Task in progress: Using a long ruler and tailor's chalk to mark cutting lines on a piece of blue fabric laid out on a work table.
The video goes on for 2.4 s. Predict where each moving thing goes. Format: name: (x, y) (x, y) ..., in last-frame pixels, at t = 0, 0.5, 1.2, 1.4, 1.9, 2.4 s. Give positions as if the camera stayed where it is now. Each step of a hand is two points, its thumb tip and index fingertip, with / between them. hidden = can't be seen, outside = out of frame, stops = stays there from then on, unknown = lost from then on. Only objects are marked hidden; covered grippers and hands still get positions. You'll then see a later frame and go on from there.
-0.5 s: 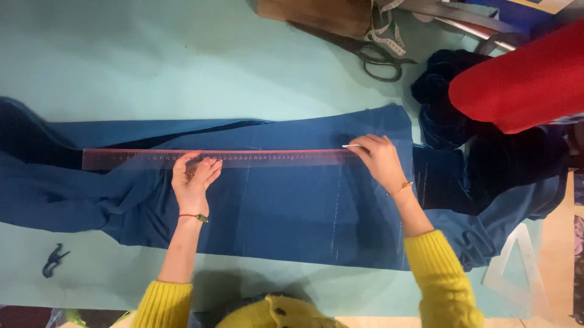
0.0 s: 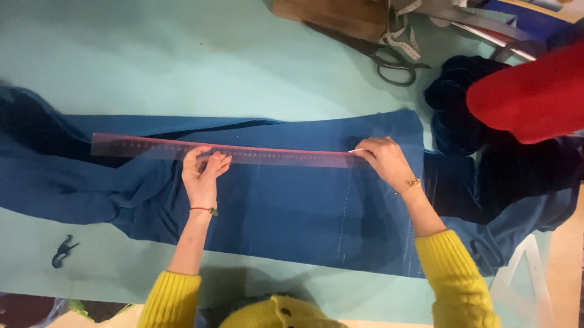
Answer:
long clear pink ruler: (235, 156) (249, 156) (245, 171) (262, 229) (216, 260) (91, 218)
white tailor's chalk: (355, 151) (261, 145) (395, 227) (342, 292) outside (230, 319)
left hand: (216, 155)/(208, 149) (215, 153)/(209, 152) (210, 170)/(204, 167) (212, 216)/(209, 214) (185, 222)/(193, 222) (66, 193)/(88, 199)
right hand: (353, 151)/(356, 155) (256, 146)/(262, 150) (401, 232)/(402, 233) (342, 294)/(345, 291) outside/(254, 327) (231, 316)/(229, 318)

